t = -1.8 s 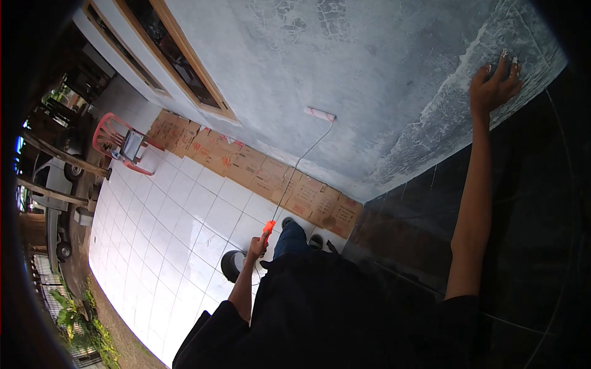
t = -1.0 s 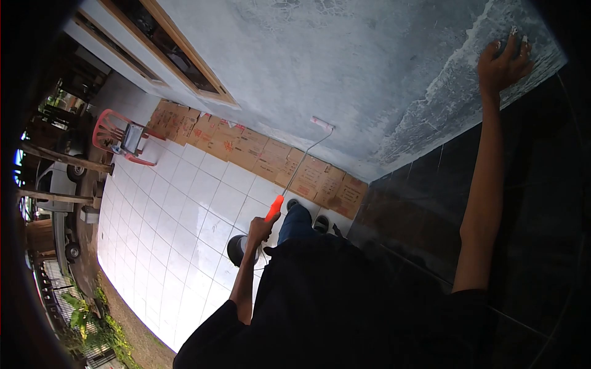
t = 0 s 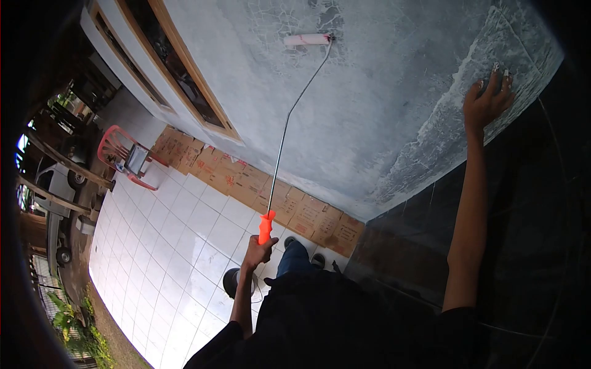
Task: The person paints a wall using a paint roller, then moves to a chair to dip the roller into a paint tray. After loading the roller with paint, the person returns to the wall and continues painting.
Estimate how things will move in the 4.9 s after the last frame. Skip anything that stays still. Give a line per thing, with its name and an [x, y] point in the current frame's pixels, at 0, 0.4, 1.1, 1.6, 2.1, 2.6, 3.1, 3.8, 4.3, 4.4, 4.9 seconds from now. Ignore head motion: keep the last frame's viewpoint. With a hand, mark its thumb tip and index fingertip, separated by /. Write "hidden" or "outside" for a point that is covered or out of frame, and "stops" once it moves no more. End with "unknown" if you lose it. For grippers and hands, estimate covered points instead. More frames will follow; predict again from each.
long paint roller with orange handle: [281, 148] [276, 126] [273, 108] [276, 93] [291, 98] [299, 93] [246, 112] [247, 131] [201, 159] [195, 159] [173, 161]
left hand: [276, 239]/[268, 248] [273, 220]/[265, 230] [273, 206]/[265, 216] [277, 199]/[269, 208] [277, 200]/[270, 209] [270, 193]/[264, 202] [254, 201]/[254, 207] [216, 181]/[218, 184] [176, 172]/[180, 174] [161, 174]/[165, 176] [128, 171]/[132, 172]

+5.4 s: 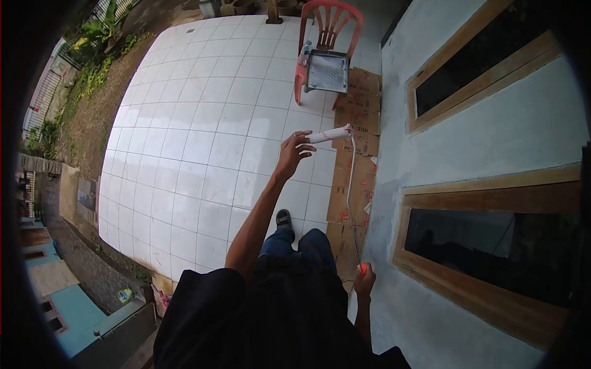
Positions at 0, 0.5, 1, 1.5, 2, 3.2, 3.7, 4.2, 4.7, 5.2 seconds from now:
long paint roller with orange handle: [348, 202] [352, 153] [355, 118] [340, 96] [337, 89] [322, 77] stops
left hand: [305, 138]/[310, 134] [339, 80]/[335, 80] [341, 59]/[335, 53] [332, 47]/[326, 44] [325, 58]/[318, 56] [307, 73]/[304, 76] stops
right hand: [358, 268]/[360, 268] [377, 211]/[379, 211] [383, 165]/[385, 166] [355, 126]/[358, 130] [344, 104]/[339, 108] [323, 84]/[319, 88] [318, 83]/[315, 87] [322, 77]/[316, 81] unknown

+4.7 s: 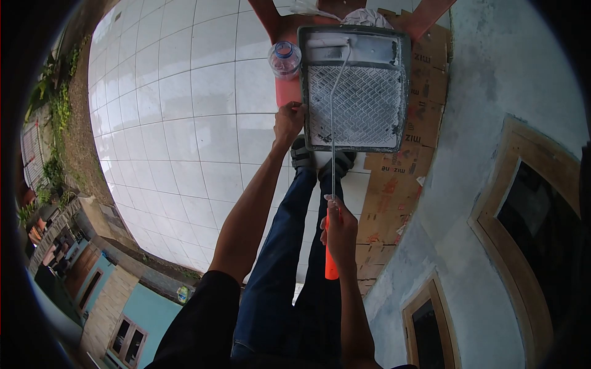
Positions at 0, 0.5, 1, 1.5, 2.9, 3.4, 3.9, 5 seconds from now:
long paint roller with orange handle: [334, 157] [332, 142] [322, 139] [324, 138] [355, 174] [348, 150] [334, 140] [346, 171]

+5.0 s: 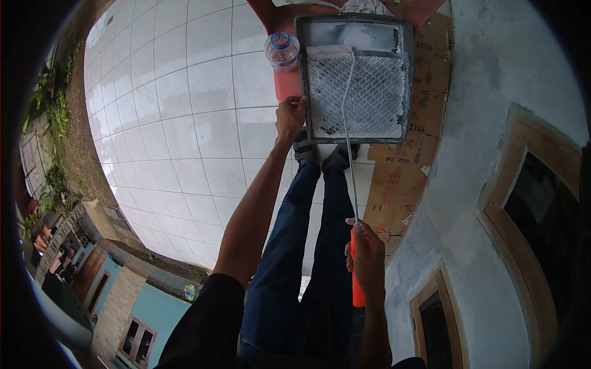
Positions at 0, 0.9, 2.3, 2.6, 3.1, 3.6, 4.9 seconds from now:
long paint roller with orange handle: [351, 164] [363, 176] [349, 136] [327, 135] [311, 135] [333, 138] [346, 162]
right hand: [357, 227]/[347, 223] [364, 239]/[355, 235] [334, 193]/[326, 188] [310, 191]/[304, 187] [289, 194]/[293, 187] [325, 200]/[333, 196] [351, 226]/[343, 222]

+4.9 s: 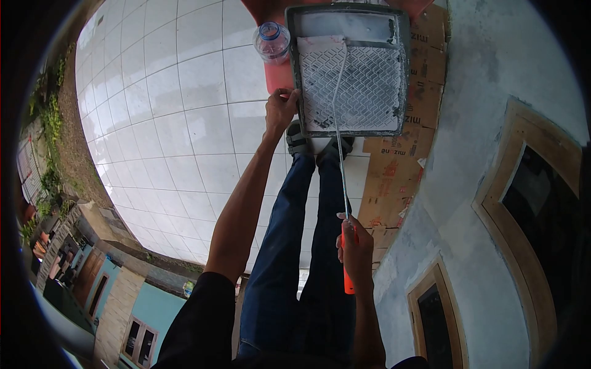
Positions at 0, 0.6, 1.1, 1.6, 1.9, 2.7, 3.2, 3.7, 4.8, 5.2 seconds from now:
long paint roller with orange handle: [341, 157] [347, 187] [334, 178] [336, 173] [340, 192] [344, 210] [371, 219] [379, 186] [383, 184] [375, 187]
left hand: [298, 91]/[291, 96] [298, 90]/[291, 95] [297, 90]/[289, 94] [297, 89]/[289, 93] [297, 90]/[289, 94] [297, 91]/[290, 95] [298, 91]/[291, 96] [298, 91]/[290, 95] [299, 106]/[292, 105] [302, 104]/[291, 100]
right hand: [346, 223]/[339, 219] [354, 260]/[348, 258] [339, 241]/[337, 243] [334, 241]/[336, 237] [343, 257]/[341, 261] [346, 275]/[342, 282] [367, 279]/[358, 293] [377, 245]/[371, 261] [383, 254]/[371, 268] [372, 250]/[360, 268]

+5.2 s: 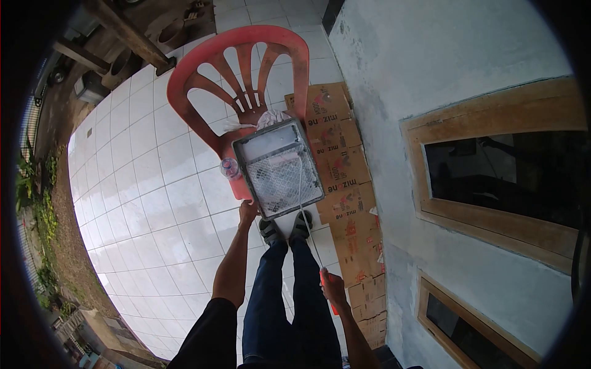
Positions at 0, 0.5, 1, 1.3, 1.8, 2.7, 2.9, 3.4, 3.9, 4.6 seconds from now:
long paint roller with orange handle: [308, 231] [364, 197] [406, 148] [409, 140] [402, 109] [372, 60] [372, 60] [376, 49] [360, 44] [366, 43]
left hand: [257, 200]/[251, 200] [274, 206]/[275, 207] [384, 181]/[381, 187] [411, 164]/[398, 164] [418, 140]/[402, 132] [385, 63]/[374, 66] [380, 58]/[372, 64] [389, 51]/[381, 58] [368, 42]/[361, 50] [375, 42]/[367, 50]
right hand: [323, 269]/[324, 286] [368, 258]/[357, 274] [411, 205]/[407, 207] [417, 184]/[416, 182] [408, 151]/[411, 147] [395, 62]/[391, 67] [397, 78]/[393, 84] [385, 88]/[384, 94] [381, 91]/[379, 95] [378, 89]/[378, 91]

